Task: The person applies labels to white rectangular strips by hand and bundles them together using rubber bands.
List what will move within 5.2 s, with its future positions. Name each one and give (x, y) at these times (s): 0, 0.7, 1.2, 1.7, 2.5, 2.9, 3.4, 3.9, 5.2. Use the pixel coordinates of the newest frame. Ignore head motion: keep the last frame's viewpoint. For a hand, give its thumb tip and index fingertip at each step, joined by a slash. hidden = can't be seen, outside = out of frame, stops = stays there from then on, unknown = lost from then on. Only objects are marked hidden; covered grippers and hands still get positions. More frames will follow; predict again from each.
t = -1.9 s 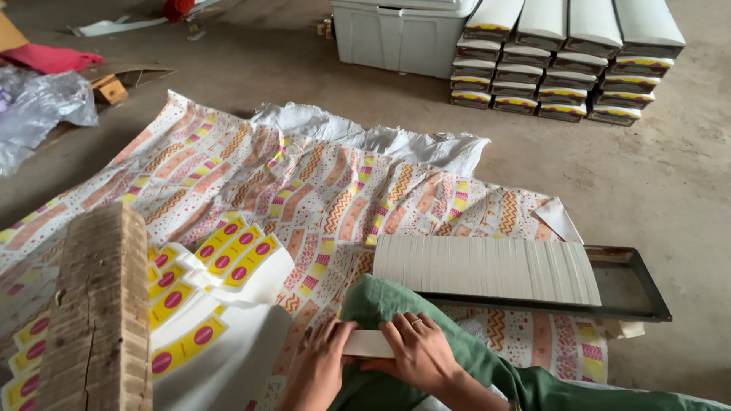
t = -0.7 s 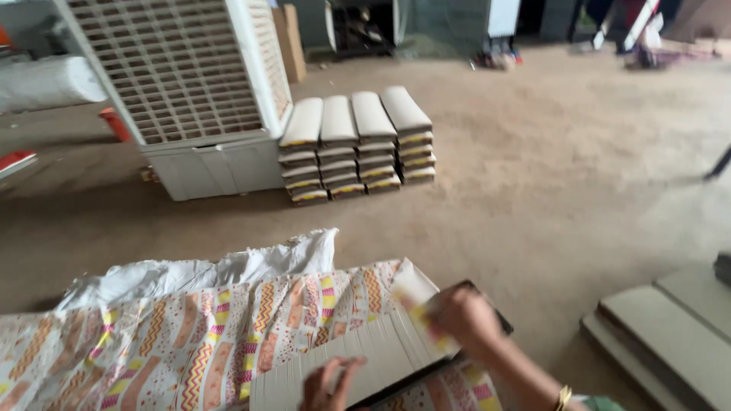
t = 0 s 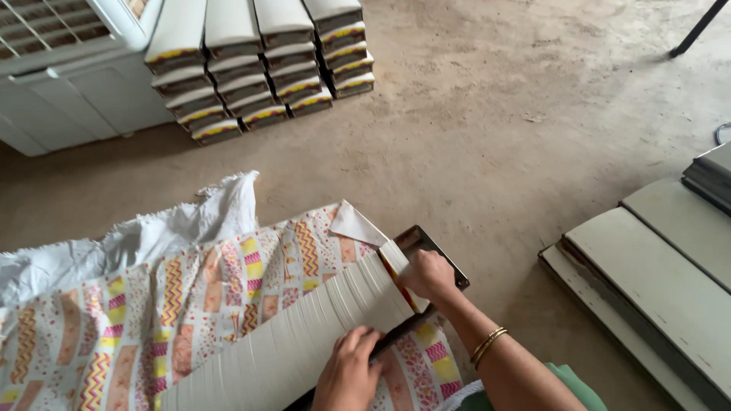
left hand: (382, 363)/(377, 329) (423, 316)/(390, 278) (427, 311)/(400, 274) (428, 308)/(392, 267) (416, 297)/(386, 258) (412, 322)/(392, 275) (415, 321)/(419, 274) (425, 319)/(403, 265) (393, 296)/(369, 265)
right hand: (398, 283)/(416, 273) (406, 258)/(412, 259) (412, 259)/(406, 260) (423, 273)/(401, 263) (411, 277)/(398, 262) (410, 280)/(396, 264) (416, 278)/(402, 260) (411, 273)/(401, 260) (417, 291)/(390, 254)

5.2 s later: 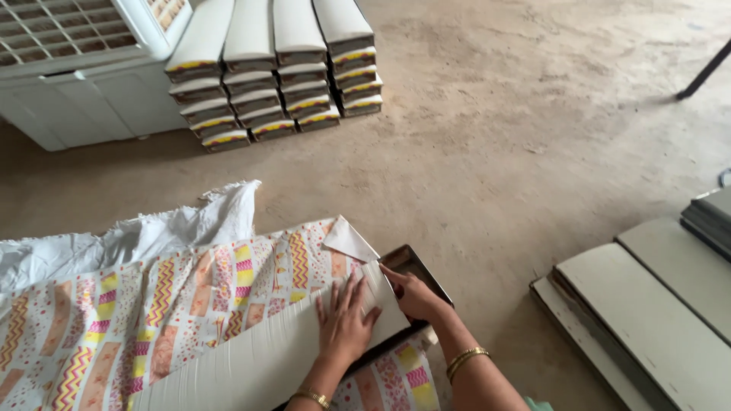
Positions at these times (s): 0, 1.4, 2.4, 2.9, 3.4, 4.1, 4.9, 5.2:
left hand: (377, 306)/(356, 273) (288, 356)/(287, 333) (268, 387)/(261, 349) outside outside outside outside outside
right hand: (403, 303)/(379, 265) (408, 310)/(387, 269) (407, 291)/(401, 272) unknown

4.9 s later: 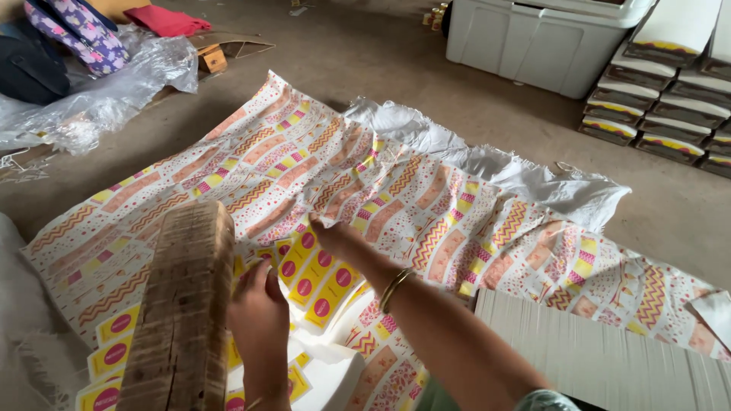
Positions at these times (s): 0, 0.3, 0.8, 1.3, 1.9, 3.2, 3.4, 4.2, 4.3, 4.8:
bundle of white paper strips with yellow and pink print: (316, 277) (316, 283) (308, 284) (316, 282) (320, 277) (372, 227) (484, 230) outside outside outside
left hand: (275, 271)/(272, 261) (265, 274)/(260, 252) (261, 273)/(255, 254) (263, 273)/(254, 254) (261, 275)/(255, 254) (262, 275)/(258, 255) (266, 274)/(262, 255) outside outside outside
right hand: (311, 218)/(324, 249) (303, 235)/(329, 247) (287, 247)/(317, 253) (309, 240)/(332, 263) (309, 240)/(329, 260) (363, 196)/(377, 204) (479, 190)/(495, 206) outside outside outside

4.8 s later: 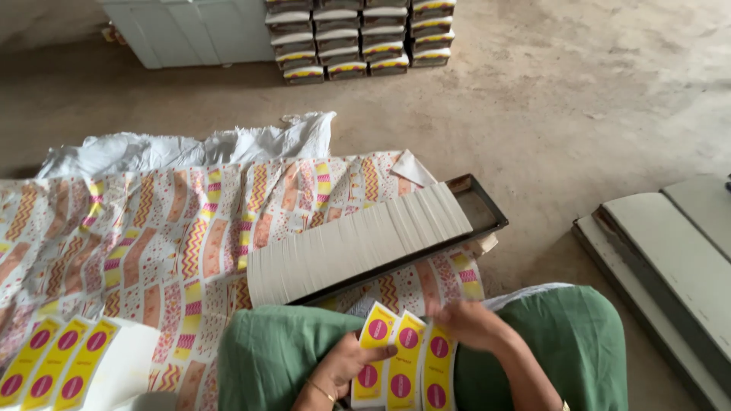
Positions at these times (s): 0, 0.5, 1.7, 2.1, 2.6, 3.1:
bundle of white paper strips with yellow and pink print: (403, 361) (391, 338) (376, 323) (383, 326) (406, 306) (383, 323)
left hand: (395, 353)/(398, 342) (380, 332)/(383, 330) (345, 309)/(347, 304) (370, 302)/(374, 311) (392, 313)/(377, 304) (362, 306)/(364, 306)
right hand: (437, 307)/(447, 325) (409, 315)/(411, 321) (427, 296)/(419, 300) (394, 307)/(394, 301) (400, 312)/(416, 303) (398, 307)/(393, 305)

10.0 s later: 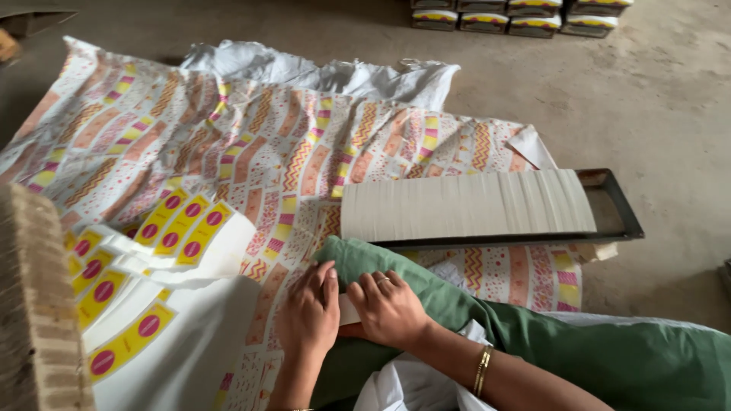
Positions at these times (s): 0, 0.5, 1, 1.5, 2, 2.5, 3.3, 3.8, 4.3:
bundle of white paper strips with yellow and pink print: (348, 309) (332, 310) (359, 285) (624, 178) (587, 189) (589, 192) (602, 179) stops
left hand: (332, 272)/(329, 261) (319, 331)/(318, 292) (342, 296)/(362, 257) (464, 215)/(469, 199) (460, 212)/(463, 196) (476, 219)/(480, 208) (610, 228)/(614, 187) (605, 216)/(609, 185) (492, 182)/(481, 173)
right hand: (347, 315)/(359, 293) (330, 329)/(347, 286) (381, 310)/(387, 275) (614, 189)/(634, 185) (581, 197)/(600, 199) (601, 170)/(594, 184) (683, 154)/(675, 160) (666, 162)/(656, 162) (575, 193)/(572, 186)

